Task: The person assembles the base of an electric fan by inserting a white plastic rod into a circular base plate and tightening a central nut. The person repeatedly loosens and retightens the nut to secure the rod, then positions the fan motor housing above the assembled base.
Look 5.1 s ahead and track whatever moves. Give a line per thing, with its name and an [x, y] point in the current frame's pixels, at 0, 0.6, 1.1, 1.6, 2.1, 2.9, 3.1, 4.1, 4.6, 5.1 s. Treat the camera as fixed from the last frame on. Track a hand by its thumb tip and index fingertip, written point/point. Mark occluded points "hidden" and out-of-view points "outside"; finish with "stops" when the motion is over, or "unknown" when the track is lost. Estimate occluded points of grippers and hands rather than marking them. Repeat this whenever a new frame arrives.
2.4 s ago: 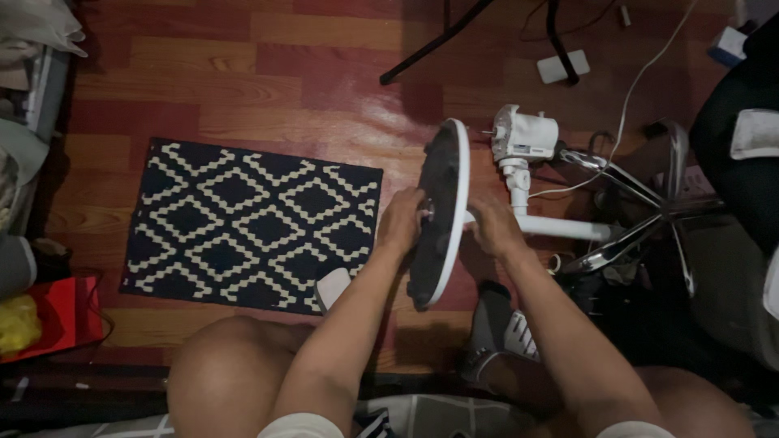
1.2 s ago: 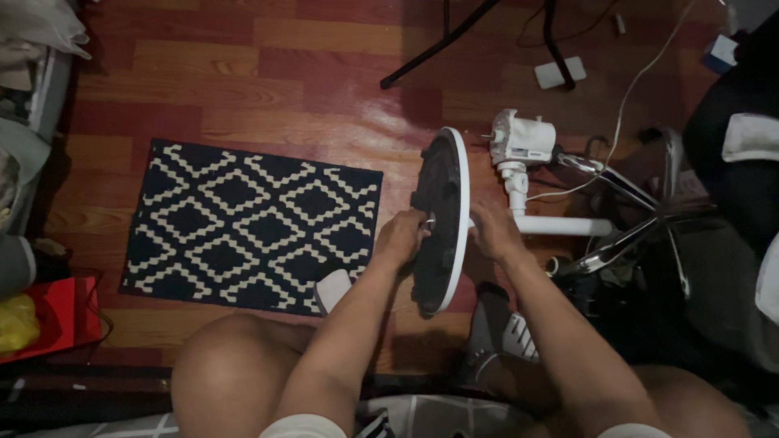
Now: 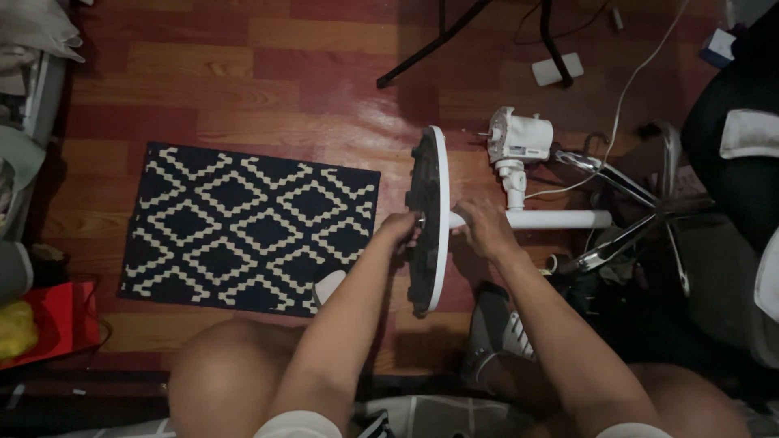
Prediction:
white round fan base with pole: [441, 219] [444, 221] [442, 221] [446, 221] [449, 220] [439, 220] [438, 219] [438, 234] [429, 249] [440, 244]
left hand: [416, 211]/[419, 224] [422, 215]/[418, 225] [420, 215]/[421, 227] [419, 213]/[418, 222] [422, 211]/[416, 219] [417, 213]/[414, 216] [415, 212]/[413, 215] [424, 191]/[415, 188] [371, 234]/[357, 236] [433, 246]/[427, 218]
right hand: [456, 231]/[457, 209] [466, 229]/[456, 211] [459, 231]/[455, 207] [462, 230]/[456, 207] [464, 229]/[460, 207] [454, 229]/[457, 210] [451, 229]/[456, 212] [512, 206]/[507, 208] [483, 209]/[495, 209] [451, 225]/[472, 212]

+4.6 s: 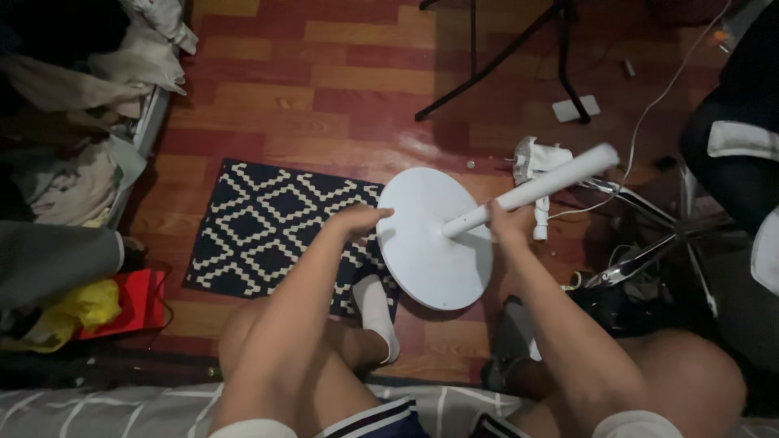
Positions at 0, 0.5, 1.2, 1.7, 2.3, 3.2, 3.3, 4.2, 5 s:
white round fan base with pole: [443, 234] [452, 230] [450, 235] [444, 252] [465, 254] [456, 229] [457, 220] [477, 177] [463, 189]
white fan motor housing: [540, 161] [540, 161] [540, 161] [540, 161] [540, 161] [540, 161] [540, 161] [523, 172] [523, 152]
left hand: [394, 212]/[383, 218] [440, 203]/[437, 185] [451, 211]/[453, 185] [475, 219]/[473, 189] [470, 212]/[474, 192] [475, 200]/[470, 181] [475, 191]/[470, 172] [485, 168]/[486, 137] [483, 176]/[479, 145]
right hand: [491, 203]/[502, 206] [462, 213]/[480, 204] [448, 230]/[452, 218] [487, 235]/[494, 205] [499, 208]/[493, 188] [531, 188]/[539, 179] [530, 193]/[535, 186] [501, 196]/[530, 192] [519, 183]/[525, 180]

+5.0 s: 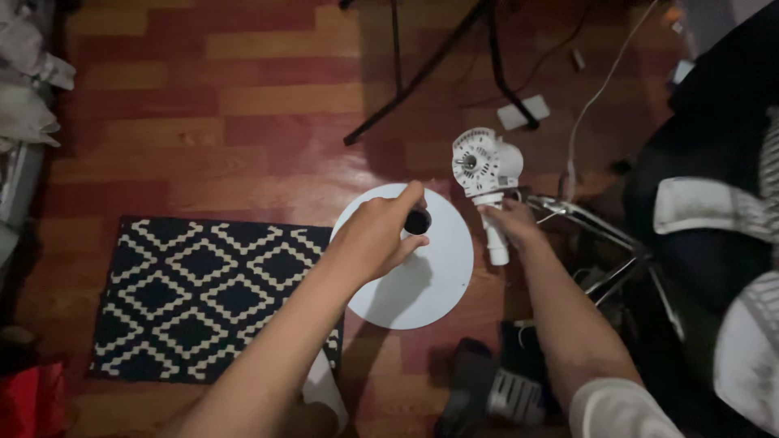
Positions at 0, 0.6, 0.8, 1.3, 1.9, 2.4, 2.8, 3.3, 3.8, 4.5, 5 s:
white round fan base with pole: [405, 259] [386, 308] [380, 331] [392, 335] [392, 335] [392, 335] [398, 325] [390, 332] [402, 326] [414, 318] [417, 315]
white fan motor housing: [486, 164] [537, 155] [575, 144] [725, 181] [705, 146] [745, 149] [752, 140] [688, 150] [667, 167] [587, 160] [584, 156]
left hand: [428, 242]/[419, 206] [449, 244]/[438, 206] [484, 262]/[471, 215] [508, 249]/[491, 189] [518, 245]/[501, 193] [528, 241]/[514, 153] [422, 265]/[422, 209] [427, 247]/[419, 220] [454, 247]/[443, 213] [437, 237]/[443, 220] [437, 242]/[444, 224]
right hand: [482, 209]/[488, 202] [522, 219]/[515, 206] [540, 214]/[537, 188] [540, 240]/[544, 167] [545, 203]/[579, 170] [551, 200]/[570, 174] [555, 205]/[578, 170] [522, 234]/[544, 186] [543, 232]/[554, 186] [529, 233]/[541, 188] [519, 243]/[548, 176]

